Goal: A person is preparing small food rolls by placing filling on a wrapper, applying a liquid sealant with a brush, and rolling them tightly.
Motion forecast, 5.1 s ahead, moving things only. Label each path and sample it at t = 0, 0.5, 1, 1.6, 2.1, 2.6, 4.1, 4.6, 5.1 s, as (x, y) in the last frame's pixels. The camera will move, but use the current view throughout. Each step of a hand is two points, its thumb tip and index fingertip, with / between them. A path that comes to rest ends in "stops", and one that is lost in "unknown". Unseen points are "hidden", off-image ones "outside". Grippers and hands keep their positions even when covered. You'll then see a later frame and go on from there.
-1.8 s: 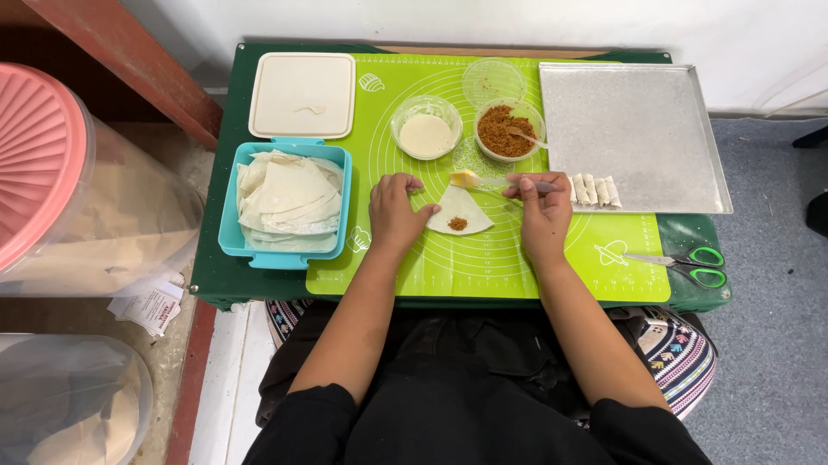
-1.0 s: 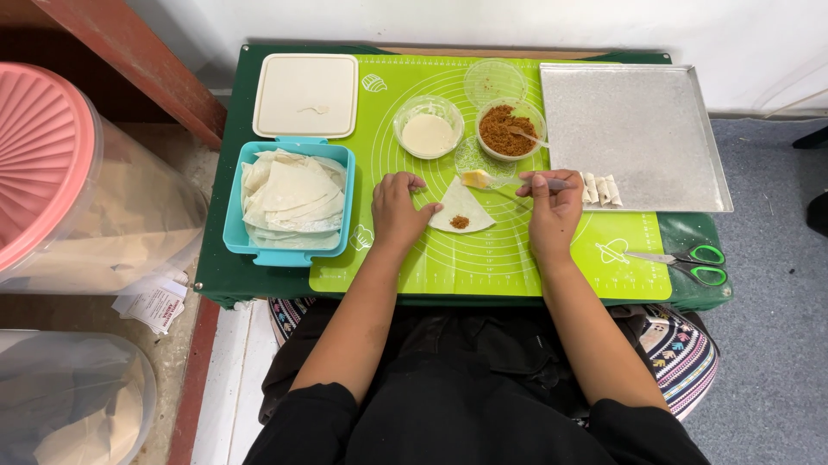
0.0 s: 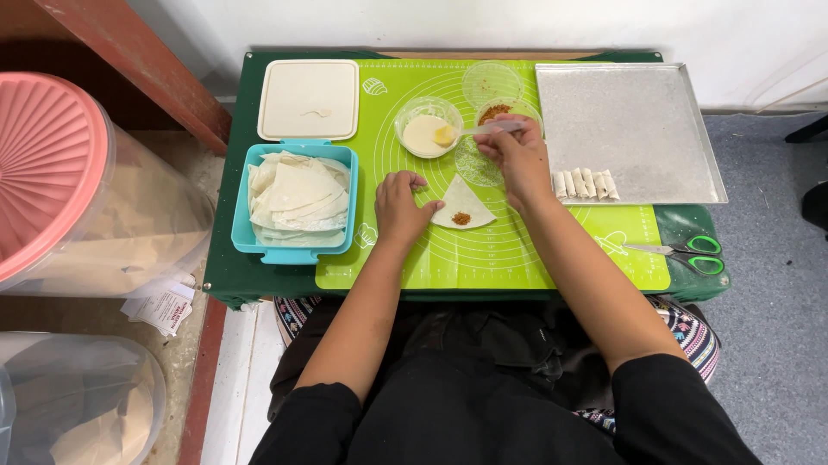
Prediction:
left hand: (438, 206)/(420, 187) (441, 202)/(421, 186) (435, 218)/(427, 208) (441, 224)/(426, 224) (439, 217)/(429, 219) (443, 223)/(434, 217) (452, 227)/(451, 219) stops
right hand: (496, 129)/(502, 118) (764, 204)/(824, 242) (491, 215)/(494, 207) (482, 214)/(491, 220) (473, 223)/(476, 218) (473, 225)/(471, 219) (470, 229)/(466, 222) (474, 227)/(466, 222) (478, 225)/(468, 220)

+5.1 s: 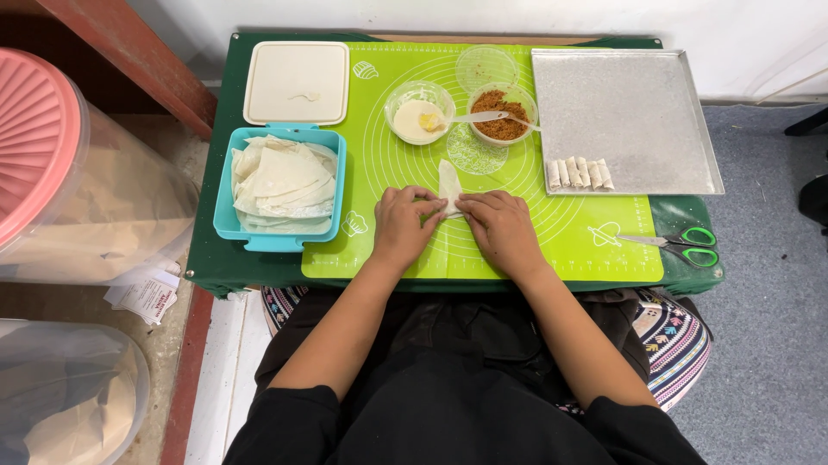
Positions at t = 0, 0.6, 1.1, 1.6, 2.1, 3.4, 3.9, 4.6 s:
left hand: (442, 216)/(444, 207) (439, 203)/(441, 196) (432, 202)/(453, 186) (399, 145)/(357, 93) (435, 218)/(440, 210) stops
right hand: (467, 213)/(457, 208) (471, 219)/(455, 211) (471, 218)/(455, 209) (472, 214)/(457, 207) (472, 214)/(459, 210) (477, 194)/(463, 183) (470, 210)/(464, 208) (464, 211)/(464, 207)

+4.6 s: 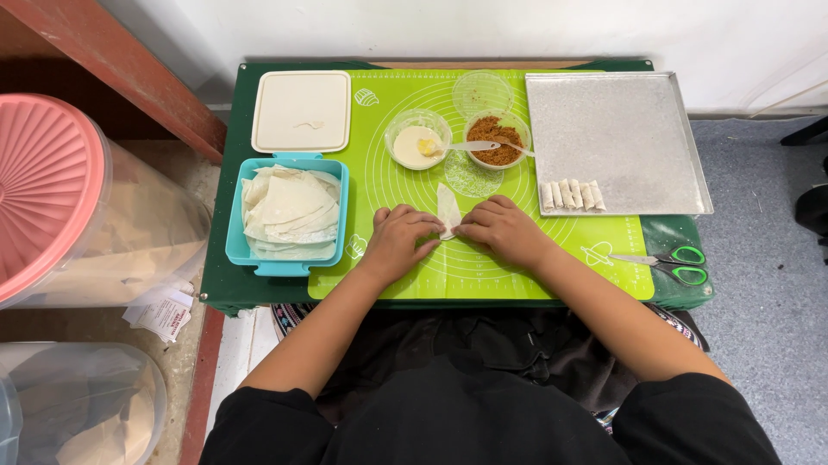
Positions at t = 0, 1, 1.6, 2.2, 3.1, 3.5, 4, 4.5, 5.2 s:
left hand: (436, 242)/(440, 233) (442, 235)/(441, 235) (439, 230)/(435, 230) (439, 232)/(433, 226) (438, 232)/(434, 232) (436, 228)/(433, 227) (434, 223)/(431, 223) stops
right hand: (461, 237)/(461, 233) (458, 234)/(459, 230) (458, 229)/(460, 227) (460, 227)/(462, 222) (457, 228)/(462, 226) (458, 226)/(462, 222) (461, 218)/(465, 217) stops

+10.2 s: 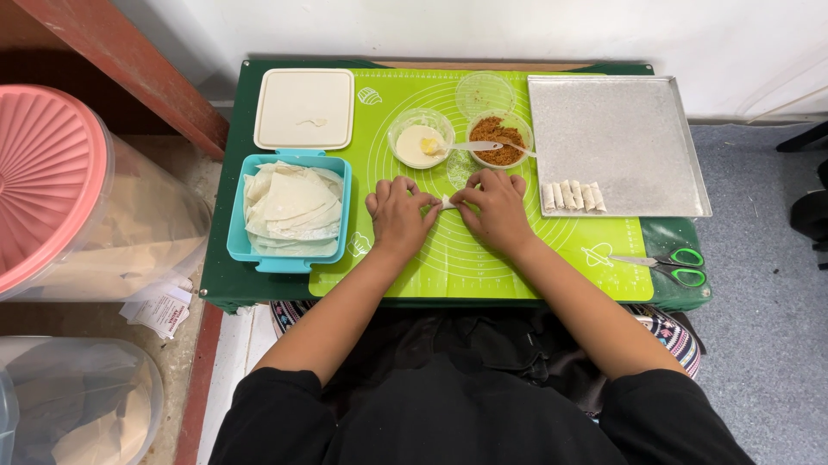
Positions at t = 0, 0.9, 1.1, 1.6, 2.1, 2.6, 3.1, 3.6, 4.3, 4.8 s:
spring roll wrapper with filling: (446, 203) (446, 204) (443, 204) (442, 201) (439, 202) (440, 200) (443, 193) (444, 193) (450, 197) (458, 188)
left hand: (436, 208)/(431, 207) (436, 210)/(433, 205) (434, 209)/(431, 206) (433, 209)/(429, 209) (432, 208)/(431, 202) (429, 204)/(429, 200) (447, 201)/(438, 191) (451, 201)/(437, 188) (445, 200)/(440, 186) (444, 185)/(438, 179)
right hand: (456, 204)/(458, 203) (452, 199)/(458, 198) (452, 197)/(455, 197) (450, 195)/(451, 194) (444, 203)/(451, 198) (442, 203)/(450, 198) (450, 198)/(452, 196) (452, 204)/(447, 196) (462, 205)/(460, 199) (473, 197)/(472, 183)

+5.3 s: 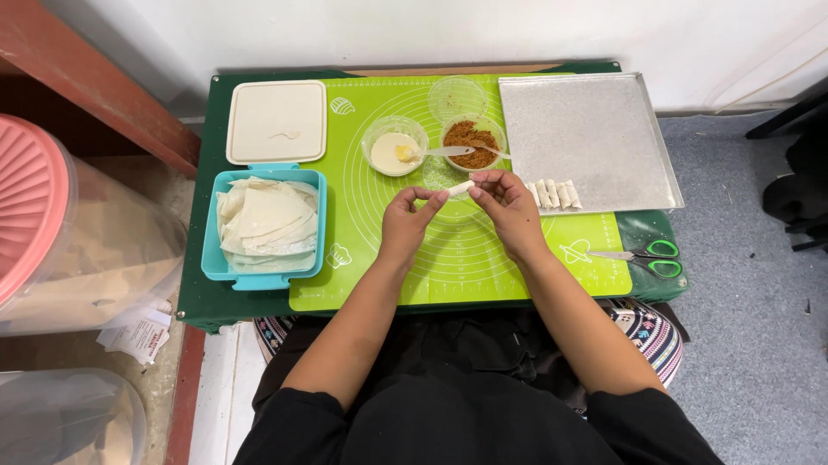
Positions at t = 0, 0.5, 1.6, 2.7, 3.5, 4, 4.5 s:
spring roll wrapper with filling: (459, 189) (549, 167) (583, 193) (575, 191) stops
left hand: (446, 194)/(437, 198) (472, 212)/(451, 202) (465, 208)/(445, 203) (441, 199)/(439, 207) (336, 228)/(312, 232) (204, 212)/(209, 208) (219, 218)/(211, 218)
right hand: (469, 187)/(473, 176) (560, 163)/(561, 153) (587, 181)/(585, 177) (577, 176)/(581, 157) (322, 187)/(322, 184) (265, 226)/(275, 203) (260, 213)/(266, 206)

